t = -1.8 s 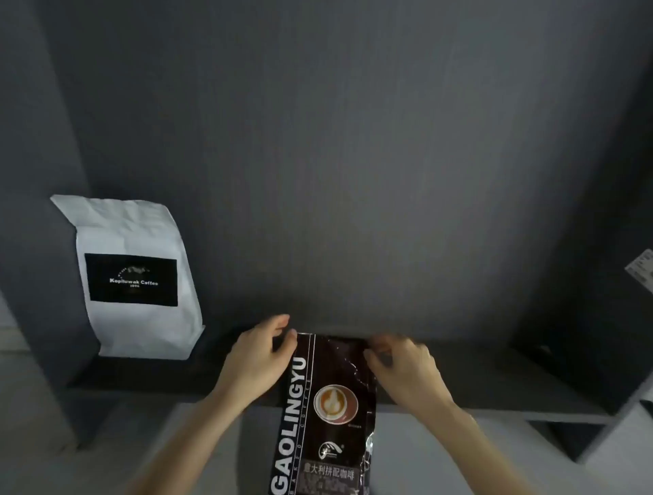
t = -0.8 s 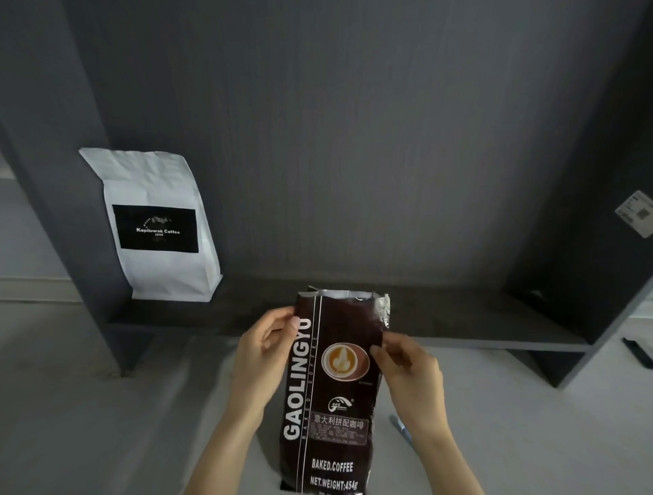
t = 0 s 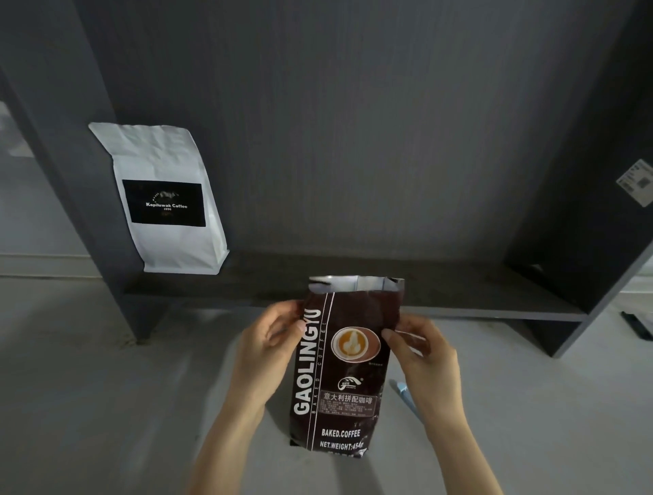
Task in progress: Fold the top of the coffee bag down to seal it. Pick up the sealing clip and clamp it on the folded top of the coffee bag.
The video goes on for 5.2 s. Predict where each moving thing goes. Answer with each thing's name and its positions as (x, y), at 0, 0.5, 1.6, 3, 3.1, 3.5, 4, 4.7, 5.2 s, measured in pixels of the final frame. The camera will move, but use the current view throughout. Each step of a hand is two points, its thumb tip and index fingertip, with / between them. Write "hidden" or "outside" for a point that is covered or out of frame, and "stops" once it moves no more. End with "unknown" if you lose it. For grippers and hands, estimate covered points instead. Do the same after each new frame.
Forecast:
brown coffee bag: (344, 367) (343, 384) (340, 388) (346, 377) stops
light blue sealing clip: (410, 401) (410, 401) (410, 401) (410, 401) (410, 401) (431, 420) (437, 388) (385, 356) (370, 358)
left hand: (306, 319)/(314, 307) (300, 323)/(316, 319) (316, 362)/(321, 333) (320, 354)/(324, 338) (321, 355)/(324, 338) (322, 354)/(325, 341) (321, 353)/(313, 313) (322, 340)/(339, 342) (316, 336)/(337, 344)
right hand: (383, 330)/(391, 327) (392, 337)/(389, 334) (369, 364)/(371, 341) (425, 369)/(422, 352) (432, 390)/(431, 371) (440, 437)/(432, 415) (447, 406)/(440, 386) (398, 373)/(384, 349) (390, 377)/(374, 351)

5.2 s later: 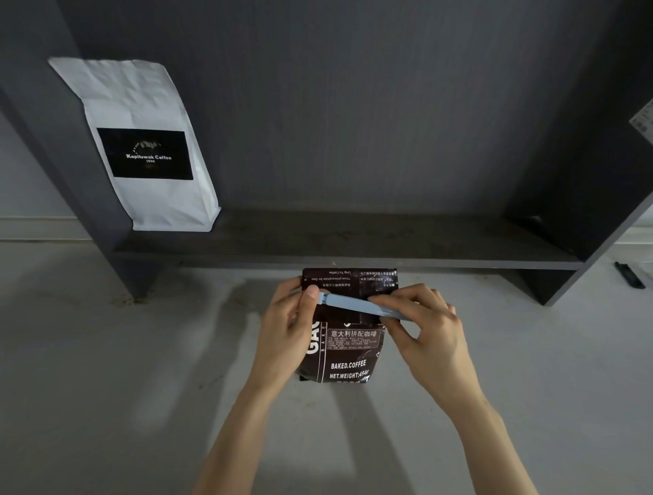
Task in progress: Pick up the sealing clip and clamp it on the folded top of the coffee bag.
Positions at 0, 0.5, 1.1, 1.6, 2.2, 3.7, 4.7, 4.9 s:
light blue sealing clip: (367, 307) (376, 305) (375, 313) (417, 282) (392, 293) (345, 289) (338, 292) (339, 292)
left hand: (313, 286)/(334, 294) (305, 282)/(324, 286) (302, 278)/(322, 283) (312, 286)/(322, 261) (313, 305)/(291, 255) (305, 295)/(307, 273) (303, 295)/(298, 284) (303, 296)/(298, 285)
right hand: (386, 323)/(371, 299) (387, 319)/(378, 298) (424, 330)/(414, 321) (480, 309)/(462, 296) (434, 300)/(427, 291) (394, 290)/(391, 277) (314, 290)/(308, 271) (315, 291)/(310, 274)

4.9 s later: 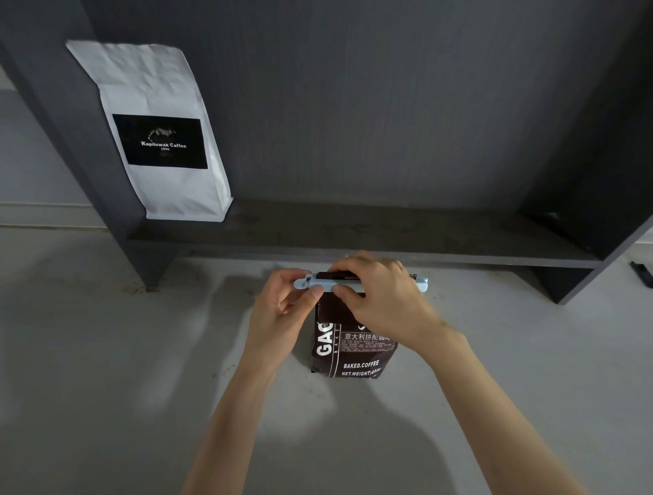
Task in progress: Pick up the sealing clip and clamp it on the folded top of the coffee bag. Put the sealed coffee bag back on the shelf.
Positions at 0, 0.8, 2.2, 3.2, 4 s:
brown coffee bag: (355, 329) (354, 332) (349, 309) (273, 157) (271, 165)
light blue sealing clip: (359, 285) (359, 285) (346, 254) (264, 95) (265, 109)
left hand: (320, 287)/(315, 276) (322, 287)/(314, 281) (326, 333)/(319, 293) (247, 172)/(237, 141) (245, 178)/(247, 176)
right hand: (333, 283)/(327, 266) (338, 284)/(329, 266) (378, 323)/(373, 304) (300, 170)/(301, 159) (295, 190)/(299, 162)

